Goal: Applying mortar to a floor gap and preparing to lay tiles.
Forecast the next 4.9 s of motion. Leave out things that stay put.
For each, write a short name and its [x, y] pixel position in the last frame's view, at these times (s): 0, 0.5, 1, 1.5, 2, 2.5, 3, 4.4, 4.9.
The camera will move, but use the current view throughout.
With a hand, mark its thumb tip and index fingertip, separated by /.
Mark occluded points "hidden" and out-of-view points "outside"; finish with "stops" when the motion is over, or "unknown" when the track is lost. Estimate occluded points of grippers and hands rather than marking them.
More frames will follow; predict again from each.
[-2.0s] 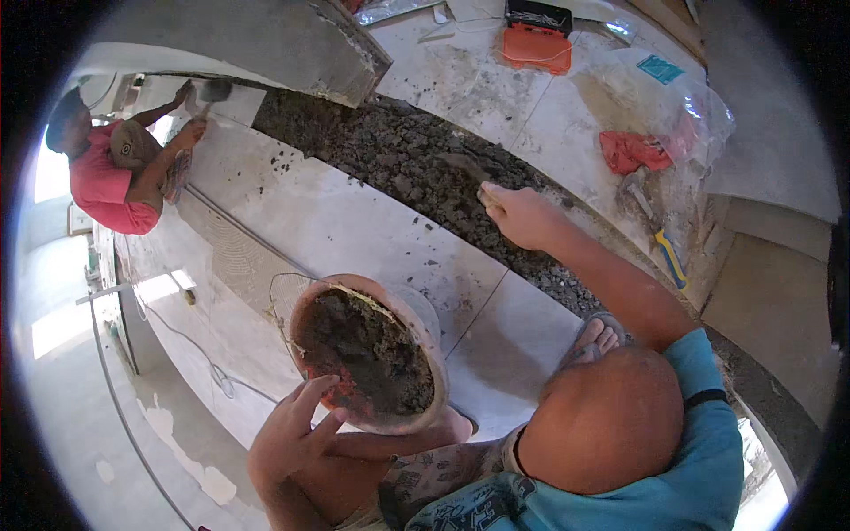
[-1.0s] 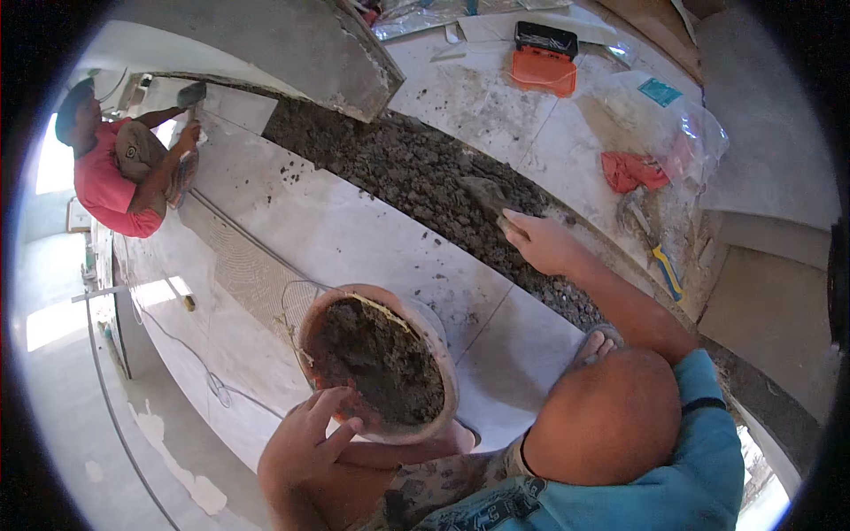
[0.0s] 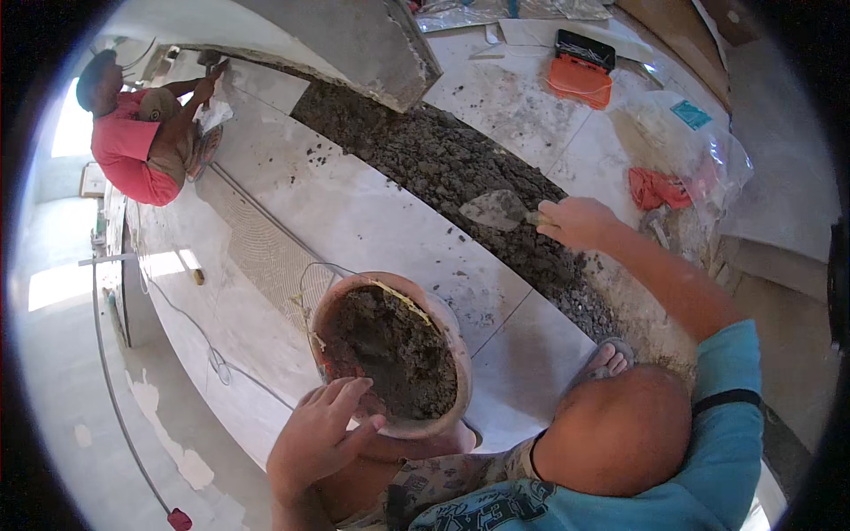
metal trowel with wooden handle: [506, 212] [450, 136] [460, 157] [459, 174] [429, 174] [513, 211] [542, 175] [515, 179] [544, 186]
left hand: [379, 423]/[366, 382] [394, 453]/[379, 403] [393, 453]/[380, 402] [385, 453]/[373, 404] [384, 457]/[371, 408] [364, 466]/[354, 420] [367, 451]/[358, 402] [367, 431]/[353, 392] [368, 438]/[356, 396]
right hand: [536, 224]/[547, 213] [474, 159]/[486, 156] [478, 184]/[488, 176] [476, 188]/[494, 191] [445, 177]/[462, 185] [547, 235]/[557, 229] [573, 202]/[585, 204] [558, 213]/[531, 196] [576, 223]/[556, 195]

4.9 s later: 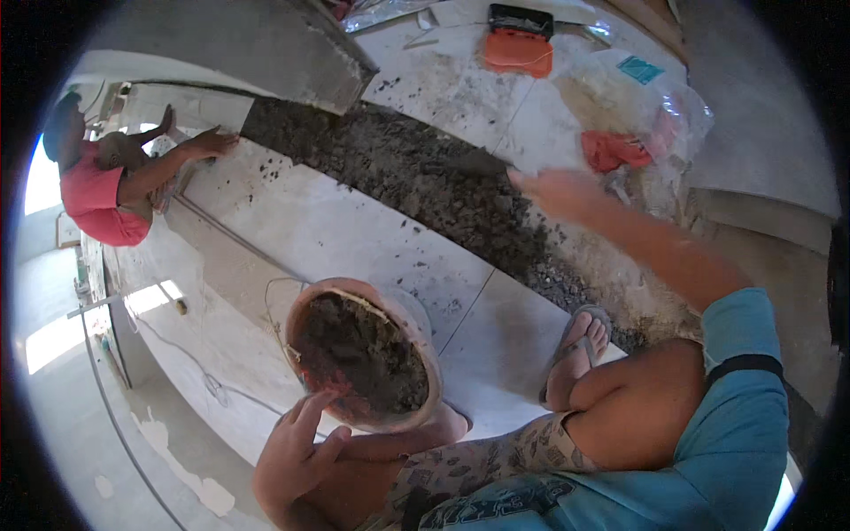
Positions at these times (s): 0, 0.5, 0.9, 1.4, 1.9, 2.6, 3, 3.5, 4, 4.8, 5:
metal trowel with wooden handle: [494, 166] [540, 213] [544, 268] [529, 254] [506, 190] [436, 179] [388, 159] [379, 261] [417, 334] [366, 263] [385, 171]
orange mortar bucket with wire handle: [364, 354] [364, 354] [364, 354] [364, 354] [364, 354] [364, 354] [388, 342] [385, 325] [386, 323] [384, 333] [382, 335]
left hand: [347, 438]/[331, 400] [336, 432]/[323, 397] [329, 421]/[323, 390] [334, 419]/[327, 390] [365, 424]/[350, 385] [326, 456]/[325, 420] [313, 374]/[320, 368] [291, 338]/[302, 347] [289, 325]/[299, 335] [293, 345]/[304, 352] [292, 347]/[302, 357]
right hand: [532, 199]/[508, 173] [570, 246]/[550, 218] [569, 299]/[554, 271] [561, 288]/[542, 264] [543, 228]/[525, 199] [475, 212]/[457, 178] [426, 209]/[414, 177] [436, 284]/[410, 251] [462, 357]/[449, 327] [416, 277]/[404, 258] [409, 181]/[401, 166]

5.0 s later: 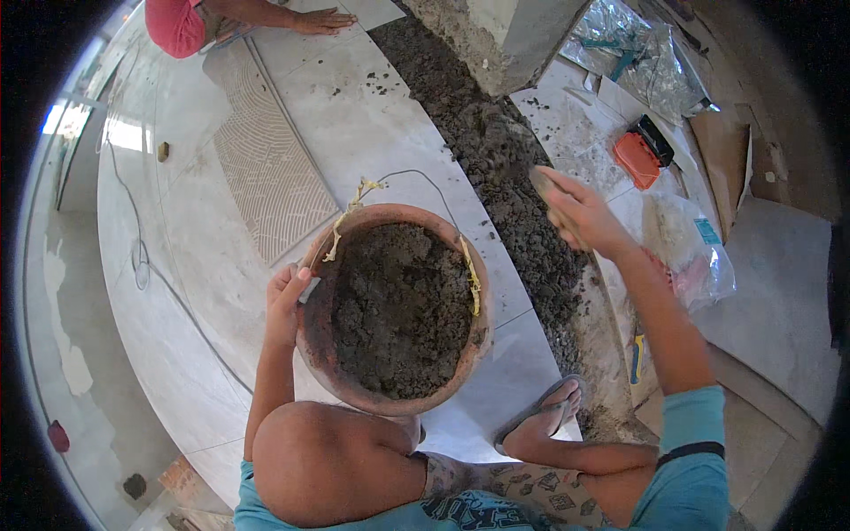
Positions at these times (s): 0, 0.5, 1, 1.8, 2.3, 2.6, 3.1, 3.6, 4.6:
metal trowel with wooden handle: [529, 170] [512, 156] [504, 159] [530, 175] [450, 122] [449, 92] [410, 46] [400, 48] [417, 81]
orange mortar bucket with wire handle: [394, 309] [399, 309] [398, 308] [396, 310] [397, 314] [403, 317] [414, 325] [409, 327] [406, 323]
left hand: [305, 268]/[305, 286] [309, 267]/[303, 287] [311, 268]/[313, 281] [309, 264]/[312, 278] [309, 275]/[301, 296] [313, 279]/[306, 300] [322, 287]/[314, 306] [322, 291]/[312, 309] [319, 284]/[310, 305]
right hand: [551, 195]/[538, 176] [522, 195]/[526, 172] [509, 187]/[513, 166] [540, 196]/[542, 176] [466, 147]/[468, 136] [456, 111]/[461, 116] [411, 54]/[416, 58] [411, 51]/[418, 57] [432, 100]/[438, 101]

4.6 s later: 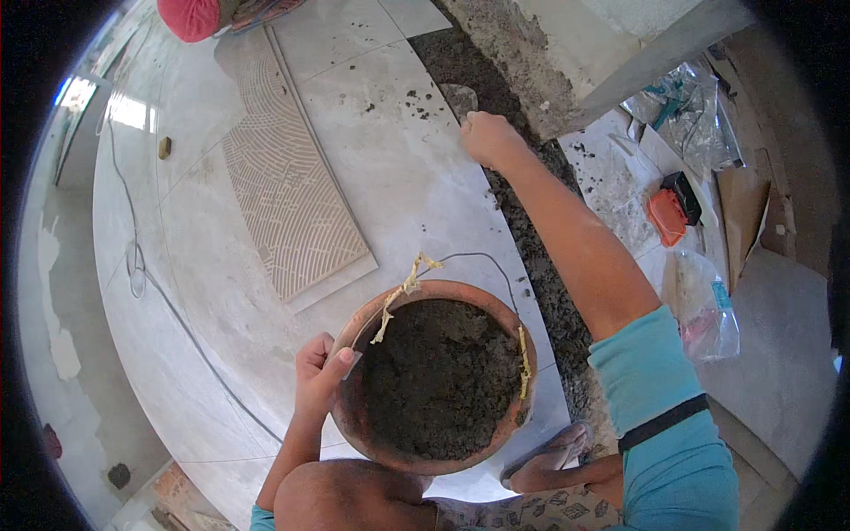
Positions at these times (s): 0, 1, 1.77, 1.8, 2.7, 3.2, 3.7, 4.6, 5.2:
metal trowel with wooden handle: [461, 105] [498, 163] [519, 213] [519, 215] [545, 275] [553, 314] [578, 347] [571, 239] [524, 190]
orange mortar bucket with wire handle: [433, 376] [436, 376] [430, 368] [429, 370] [427, 366] [419, 365] [417, 367] [418, 368] [423, 371]
left hand: [351, 348]/[338, 364] [343, 342]/[333, 361] [336, 335]/[328, 354] [335, 335]/[326, 354] [327, 328]/[322, 346] [322, 326]/[327, 335] [320, 330]/[325, 339] [321, 332]/[318, 343] [328, 336]/[324, 346]
right hand: [476, 130]/[480, 131] [502, 194]/[505, 193] [523, 255]/[528, 244] [525, 257]/[530, 245] [548, 318]/[552, 294] [556, 359]/[561, 330] [588, 380]/[591, 349] [562, 293]/[568, 267] [532, 238]/[537, 220]

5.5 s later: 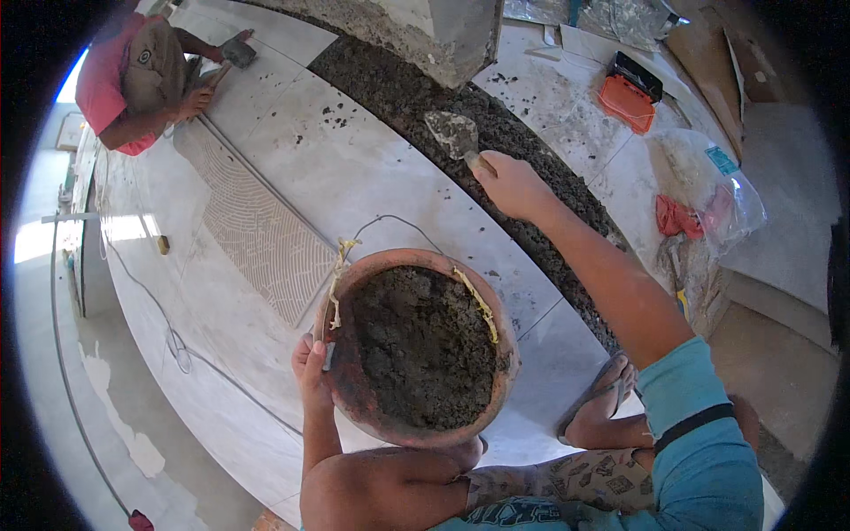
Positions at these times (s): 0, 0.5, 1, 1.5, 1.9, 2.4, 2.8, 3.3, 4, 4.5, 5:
metal trowel with wooden handle: [458, 141] [465, 136] [466, 123] [465, 173] [466, 151] [477, 158] [469, 184] [488, 156] [496, 154] [522, 149] [535, 155]
right hand: [476, 167]/[484, 172] [487, 158]/[492, 155] [486, 143]/[496, 145] [491, 198]/[506, 192] [484, 170]/[501, 172] [499, 183]/[515, 191] [497, 212]/[513, 212] [508, 178]/[519, 193] [531, 188]/[525, 169] [542, 182]/[544, 167] [559, 178]/[560, 168]

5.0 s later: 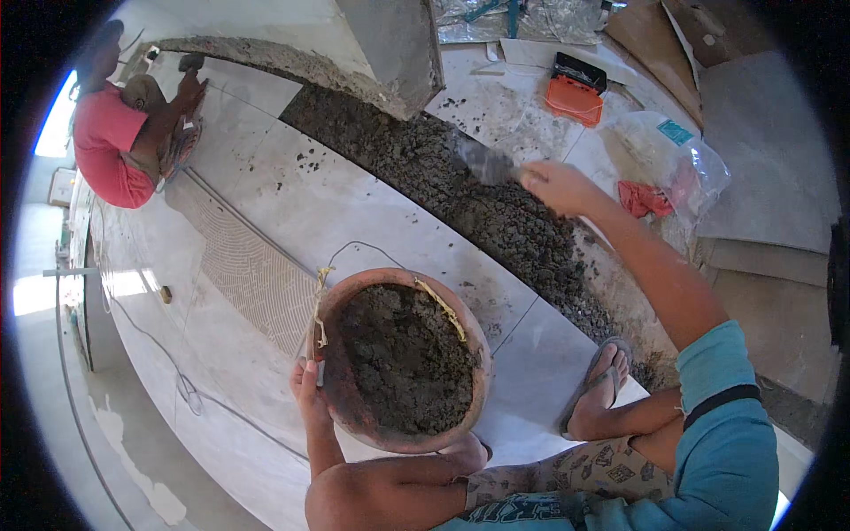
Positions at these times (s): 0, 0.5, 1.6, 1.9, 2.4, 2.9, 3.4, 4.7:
metal trowel with wooden handle: [494, 166] [477, 159] [445, 134] [436, 146] [447, 131] [482, 126] [477, 123] [568, 227]
left hand: [304, 366]/[314, 367] [308, 359]/[318, 361] [309, 361]/[317, 367] [309, 364]/[315, 375] [314, 358]/[319, 369] [307, 364]/[312, 376] [307, 362]/[314, 371] [299, 364]/[296, 367]
right hand: [519, 183]/[521, 174] [502, 181]/[493, 160] [474, 169]/[463, 150] [478, 181]/[456, 156] [470, 159]/[458, 143] [485, 155]/[484, 156] [493, 166]/[487, 146] [599, 265]/[584, 237]

